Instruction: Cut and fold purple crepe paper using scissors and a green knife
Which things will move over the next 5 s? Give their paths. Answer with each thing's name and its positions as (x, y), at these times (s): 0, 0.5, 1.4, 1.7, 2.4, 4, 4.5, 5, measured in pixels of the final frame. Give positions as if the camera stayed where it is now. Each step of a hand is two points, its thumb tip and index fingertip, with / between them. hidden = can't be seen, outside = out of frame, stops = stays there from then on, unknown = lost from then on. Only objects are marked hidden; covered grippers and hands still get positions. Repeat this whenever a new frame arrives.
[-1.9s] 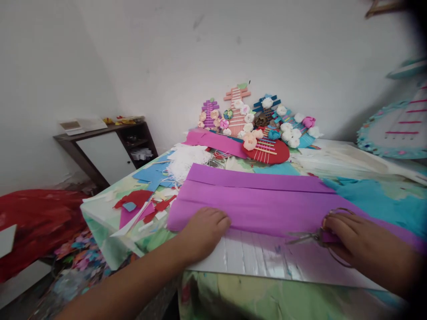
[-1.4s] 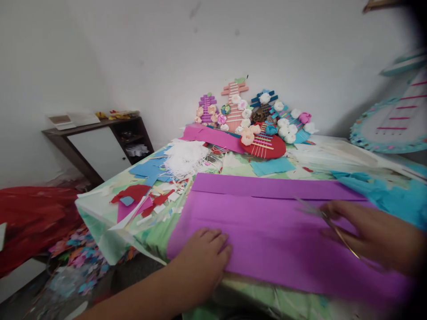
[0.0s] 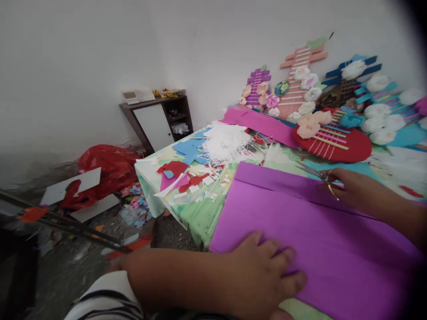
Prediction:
gold-handled scissors: (326, 178) (298, 205) (324, 199) (365, 232) (383, 244) stops
purple crepe paper sheet: (314, 233) (311, 246) (322, 254) (369, 286) outside stops
left hand: outside/(305, 276) outside/(284, 284) outside/(281, 303) (284, 248)/(279, 226) (279, 230)/(278, 196) (229, 210)/(228, 193) unknown
right hand: (323, 186)/(323, 184) (292, 216)/(296, 198) (317, 211)/(327, 204) (370, 234)/(380, 246) outside outside unknown

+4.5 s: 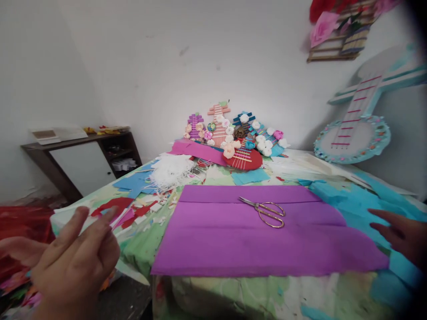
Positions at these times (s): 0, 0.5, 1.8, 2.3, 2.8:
purple crepe paper sheet: (257, 228) (257, 228) (257, 228) (249, 224) (248, 225)

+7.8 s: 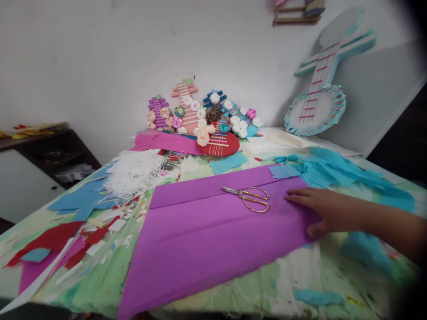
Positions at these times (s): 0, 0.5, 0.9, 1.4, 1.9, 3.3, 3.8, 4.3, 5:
purple crepe paper sheet: (225, 222) (221, 220) (222, 217) (223, 214) (226, 209) (234, 209) (237, 214) stops
green utility knife: hidden hidden hidden hidden (330, 205) hidden (389, 145) (400, 129) (305, 143)
turquoise crepe paper sheet: (344, 176) (344, 176) (344, 176) (344, 176) (344, 176) (344, 176) (373, 187) (380, 201) (380, 201)
right hand: (307, 227)/(286, 198) (299, 210)/(286, 204) unknown

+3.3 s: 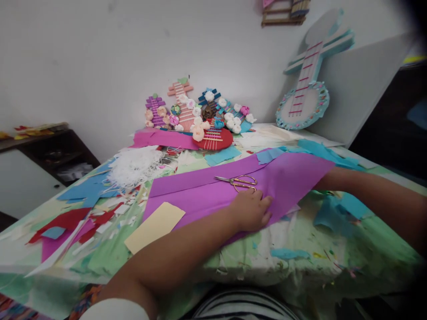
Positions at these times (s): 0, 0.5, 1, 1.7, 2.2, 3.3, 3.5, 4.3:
pale yellow card: (155, 227) (155, 227) (155, 227) (153, 228) (152, 230) (160, 227) (161, 233) (169, 232)
green utility knife: hidden (354, 133) (358, 117) (268, 126) (248, 136) (193, 201) (191, 205) (178, 228)
turquoise crepe paper sheet: (330, 158) (340, 169) (337, 175) (337, 175) (337, 175) hidden hidden hidden
left hand: (272, 215)/(270, 199) (272, 217)/(270, 202) (277, 211)/(271, 201) (256, 166)/(252, 167) (181, 198)/(165, 189) (157, 246)/(149, 222) (152, 270)/(150, 246) (129, 277)/(139, 263)

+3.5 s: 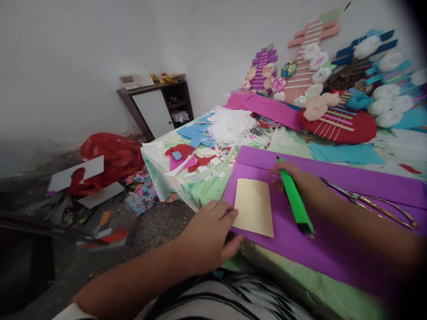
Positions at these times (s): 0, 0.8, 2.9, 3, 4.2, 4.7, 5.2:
green utility knife: (285, 196) (271, 214) hidden hidden (280, 155) (280, 156) (278, 161)
left hand: (241, 236)/(238, 211) (221, 225)/(227, 218) (230, 229)/(231, 211) (233, 227)/(232, 212) (255, 223)/(249, 198) stops

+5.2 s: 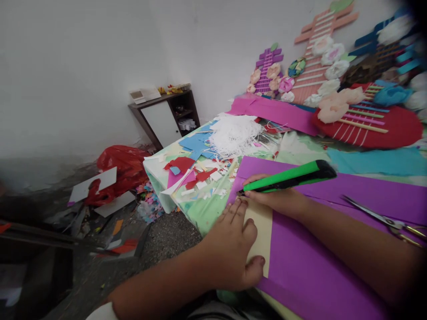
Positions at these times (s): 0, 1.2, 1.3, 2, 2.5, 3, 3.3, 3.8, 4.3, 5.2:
green utility knife: (287, 179) (292, 174) (291, 175) (293, 175) (293, 175) (298, 174) (298, 178) (301, 174) (306, 170) (305, 174)
left hand: (260, 262)/(253, 225) (260, 261)/(252, 225) (260, 261)/(252, 225) (262, 262)/(258, 217) (262, 263)/(266, 221) (266, 264)/(264, 222) (266, 265)/(264, 222) (267, 266)/(270, 222) (267, 266)/(273, 223) (266, 266)/(273, 223)
right hand: (246, 191)/(243, 190) (253, 192)/(250, 191) (252, 193)/(250, 192) (256, 194)/(254, 192) (258, 195)/(256, 192) (261, 194)/(261, 192) (261, 197)/(258, 194) (264, 196)/(260, 193) (267, 194)/(265, 192) (267, 199)/(267, 196)

